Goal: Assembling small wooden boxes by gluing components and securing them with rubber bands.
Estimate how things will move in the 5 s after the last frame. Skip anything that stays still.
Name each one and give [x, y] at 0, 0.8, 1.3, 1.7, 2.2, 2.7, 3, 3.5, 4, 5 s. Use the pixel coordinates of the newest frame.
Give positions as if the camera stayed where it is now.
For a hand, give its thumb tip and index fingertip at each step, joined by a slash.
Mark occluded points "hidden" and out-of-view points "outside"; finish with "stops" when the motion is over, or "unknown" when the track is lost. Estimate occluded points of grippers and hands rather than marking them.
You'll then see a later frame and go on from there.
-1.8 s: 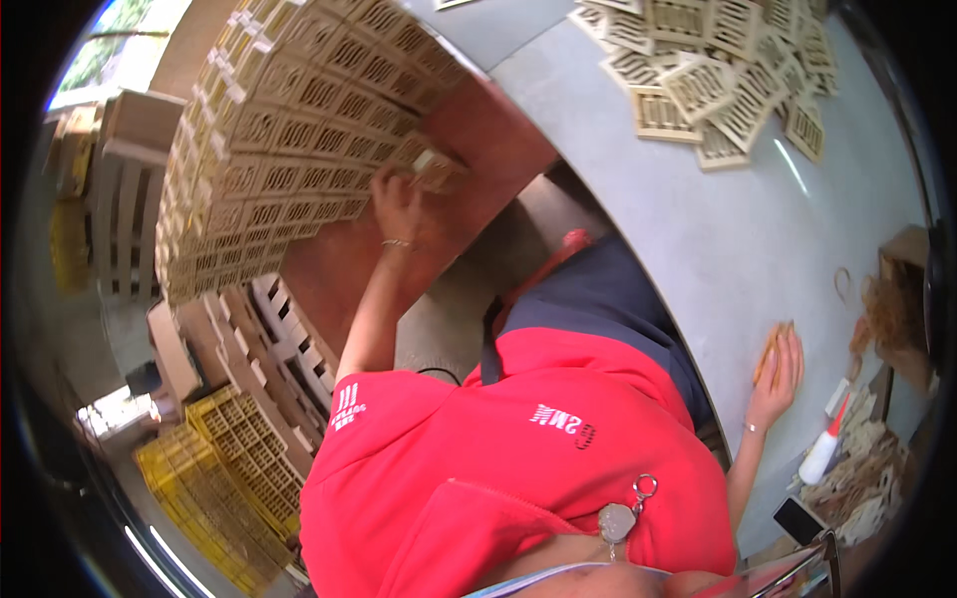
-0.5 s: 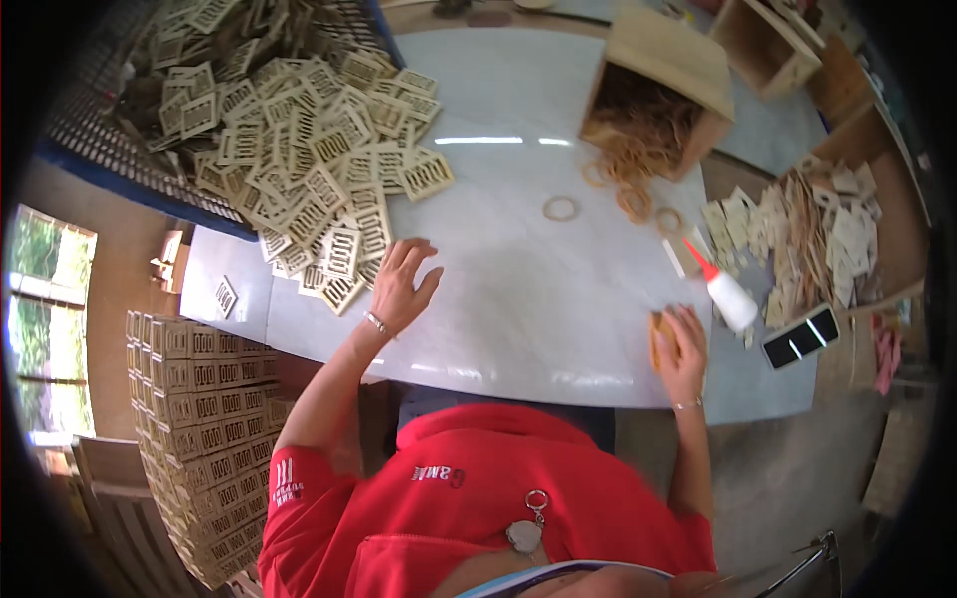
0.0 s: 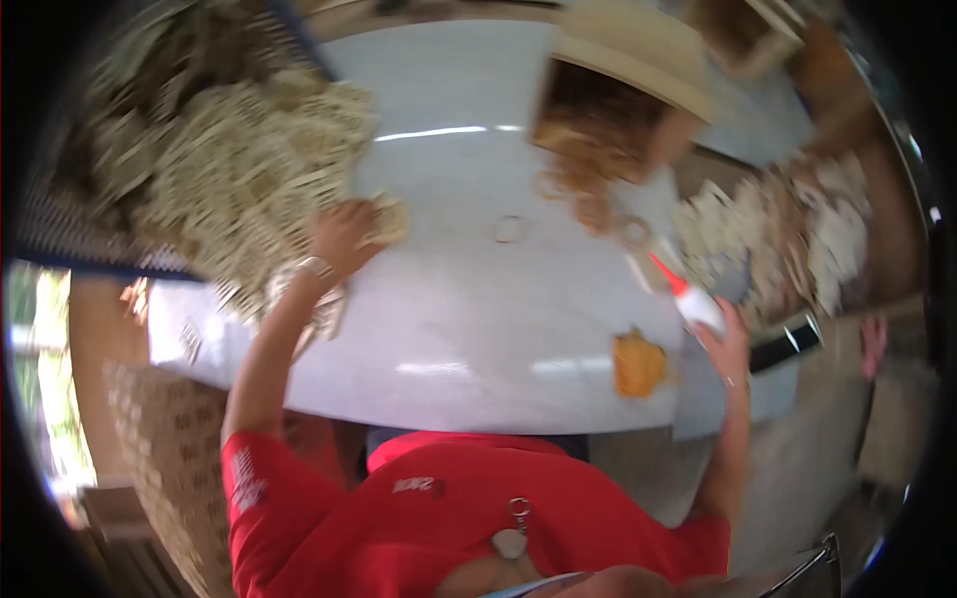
white glue bottle with red nozzle: [697, 308] [758, 334] [737, 333] [718, 332] [643, 347] [572, 380] [544, 387] [574, 394] [639, 392] [640, 397]
slotted wooden panel: hidden [383, 294] [354, 295] [347, 339] [397, 373] [431, 405] [429, 410] [427, 415] [431, 413] [433, 403]
left hand: [371, 248]/[369, 210] [405, 304]/[359, 276] [368, 302]/[336, 261] [341, 350]/[337, 340] [385, 378]/[392, 370] [413, 393]/[422, 392] [411, 397]/[420, 395] [407, 401]/[418, 395] [404, 398]/[417, 392] [399, 382]/[417, 389]
right hand: [696, 325]/[717, 296] [790, 353]/[787, 323] [772, 353]/[749, 309] [737, 352]/[785, 301] [681, 369]/[702, 285] [592, 428]/[655, 288] [556, 438]/[636, 285] [587, 437]/[658, 302] [661, 431]/[706, 319] [672, 433]/[688, 328]

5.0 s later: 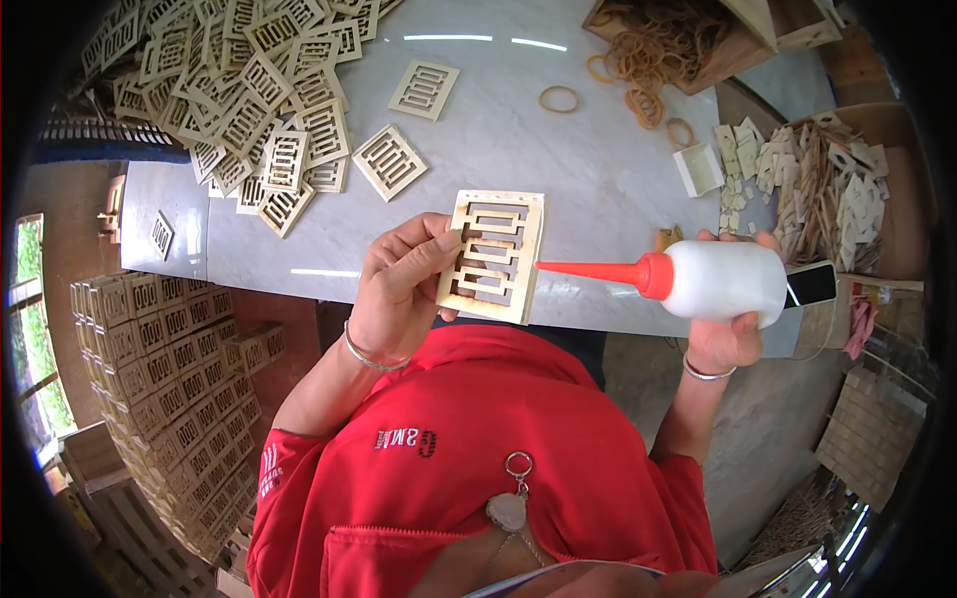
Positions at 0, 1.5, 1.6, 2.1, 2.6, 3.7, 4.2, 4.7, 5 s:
white glue bottle with red nozzle: [718, 280] [712, 250] [706, 255] [692, 266] [695, 282] [693, 269] [762, 299] [751, 270] [713, 250]
slotted wooden panel: [492, 256] [499, 168] stops
slotted wooden panel: [389, 161] [389, 161] [403, 152] [385, 194] [391, 255] [419, 310] [438, 280] [451, 276] [474, 249]
left hand: [444, 230]/[466, 242] [418, 181]/[364, 165] [428, 165]/[373, 149] [394, 217]/[364, 184] [403, 279]/[373, 241] [405, 311]/[389, 295] [403, 301]/[415, 283] [420, 287]/[423, 277] [448, 262]/[444, 269]
right hand: [753, 320]/[757, 223] [753, 262]/[712, 212] [749, 266]/[703, 216] [736, 279]/[696, 229] [739, 290]/[713, 246] [735, 279]/[700, 234] [778, 343]/[827, 258] [797, 316]/[787, 224] [748, 289]/[760, 192]

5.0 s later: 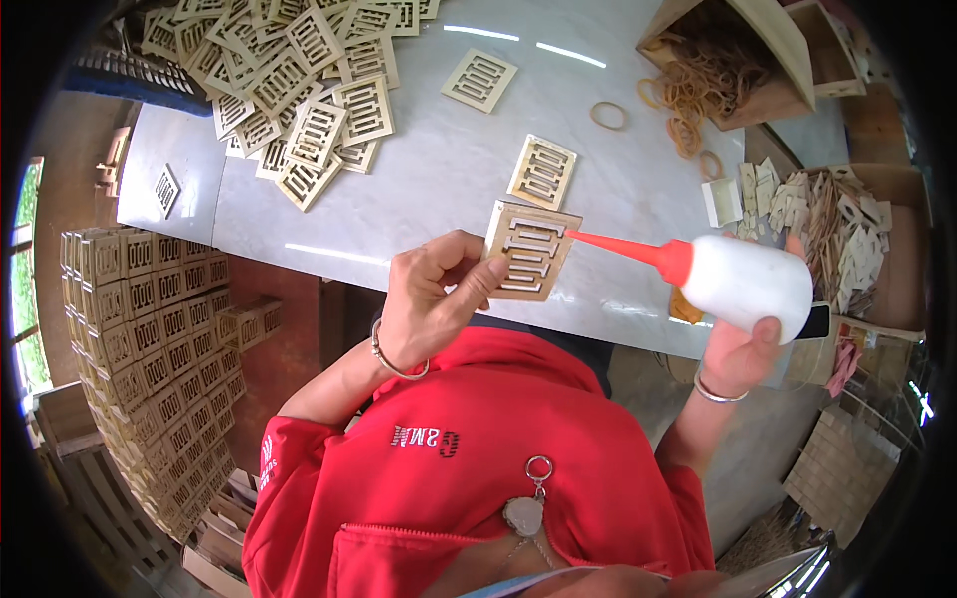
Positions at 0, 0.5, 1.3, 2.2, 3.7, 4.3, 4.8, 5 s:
white glue bottle with red nozzle: [743, 284] [717, 269] [742, 295] [727, 305] [726, 286] stops
slotted wooden panel: [528, 251] [541, 280] [537, 278] [541, 272] [525, 184] stops
slotted wooden panel: [480, 79] [480, 79] [480, 79] [480, 79] [458, 57] [431, 141] [408, 354] [414, 318]
left hand: [499, 261]/[492, 267] [515, 282]/[510, 290] [502, 274]/[507, 288] [495, 260]/[512, 275] [472, 74]/[437, 74] [411, 156]/[408, 111] [393, 340]/[387, 320] [394, 299]/[402, 279]
right hand: [775, 323]/[786, 238] [747, 305]/[776, 216] [768, 325]/[786, 251] [758, 328]/[757, 252] [762, 309]/[743, 260] [763, 307]/[741, 251] [754, 302]/[734, 244] [753, 307]/[746, 247]

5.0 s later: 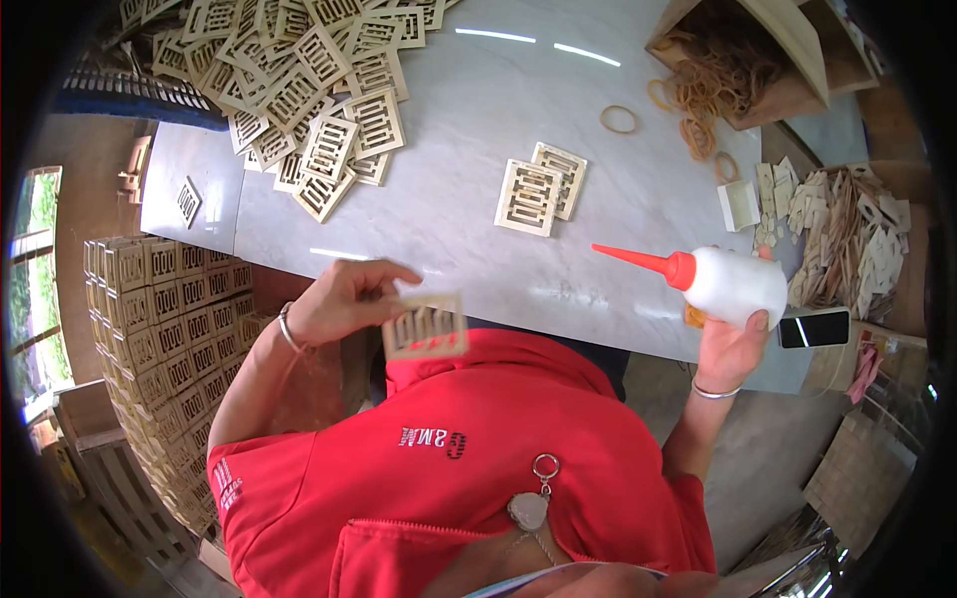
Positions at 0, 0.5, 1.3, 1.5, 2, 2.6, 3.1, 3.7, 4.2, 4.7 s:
white glue bottle with red nozzle: [733, 286] [739, 289] [747, 301] [753, 301] [750, 289] [733, 317] [738, 301] [746, 288] [741, 297] [740, 308]
slotted wooden panel: [425, 326] [561, 277] [553, 271] [554, 267] [556, 264] [550, 248] [500, 215] stops
left hand: [406, 308]/[415, 287] [518, 284]/[514, 280] [505, 280]/[505, 275] [502, 273]/[503, 269] [501, 269]/[504, 266] [495, 256]/[501, 256] [477, 225]/[472, 225] [327, 149]/[311, 127] [336, 160]/[358, 145] [331, 156]/[363, 145]
right hand: [764, 314]/[759, 250] [762, 324]/[799, 241] [768, 331]/[802, 257] [778, 331]/[800, 261] [780, 313]/[784, 249] [766, 348]/[772, 259] [779, 338]/[756, 258] [783, 315]/[764, 255] [779, 322]/[764, 265] [777, 335]/[761, 278]

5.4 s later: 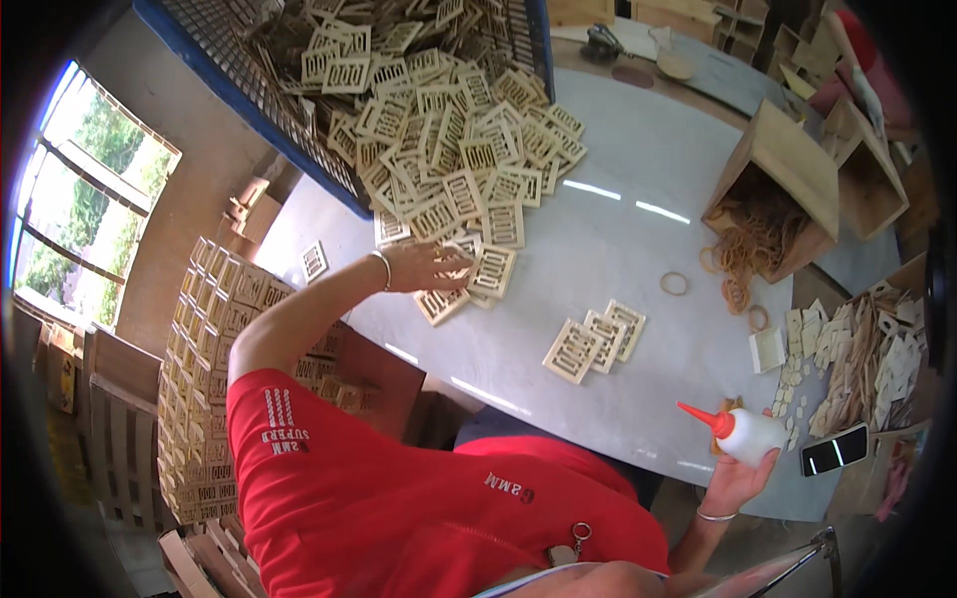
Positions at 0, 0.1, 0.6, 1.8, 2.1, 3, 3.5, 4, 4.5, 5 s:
white glue bottle with red nozzle: [749, 437] [747, 433] [751, 432] [725, 407] [745, 415] [756, 422] [754, 449] [790, 429] [784, 409] [784, 409]
slotted wooden panel: [453, 266] [451, 259] [423, 264] [605, 415] [606, 410] [614, 407] [621, 401] [639, 416] stops
left hand: [431, 275]/[464, 282] [432, 275]/[459, 276] [422, 263]/[438, 248] [601, 396]/[595, 401] [595, 392]/[594, 395] [592, 380]/[601, 384] [596, 373]/[603, 380] [624, 398]/[622, 403] [620, 406]/[624, 384] [623, 409]/[628, 384]
right hand: [780, 453]/[772, 414] [777, 451]/[770, 411] [777, 447]/[771, 407] [752, 438]/[788, 366] [772, 443]/[801, 379] [782, 444]/[787, 389] [781, 475]/[781, 411] [803, 447]/[795, 434] [806, 369]/[811, 351] [797, 352]/[802, 322]

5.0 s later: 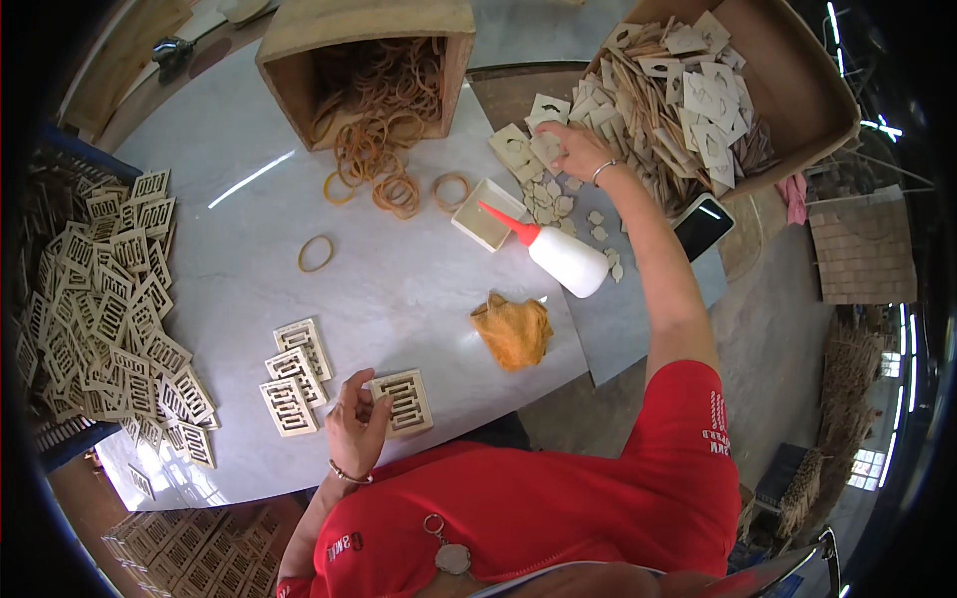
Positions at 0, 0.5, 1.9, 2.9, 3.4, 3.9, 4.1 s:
slotted wooden panel: [289, 407] [289, 407] [289, 407] [289, 407] [293, 402] [320, 422] [352, 412]
small wooden end piece with cutout: [549, 149] [558, 167] [437, 305] [387, 366] stops
left hand: [385, 400]/[369, 374] [388, 399]/[374, 375] [396, 409]/[375, 382] [412, 423]/[405, 407] [304, 404]/[266, 396] [308, 416]/[305, 423] [343, 406]/[337, 414]
right hand: [557, 167]/[542, 133] [554, 177]/[563, 141] [474, 285]/[470, 274] [407, 358]/[416, 351] [421, 359]/[423, 353] stops

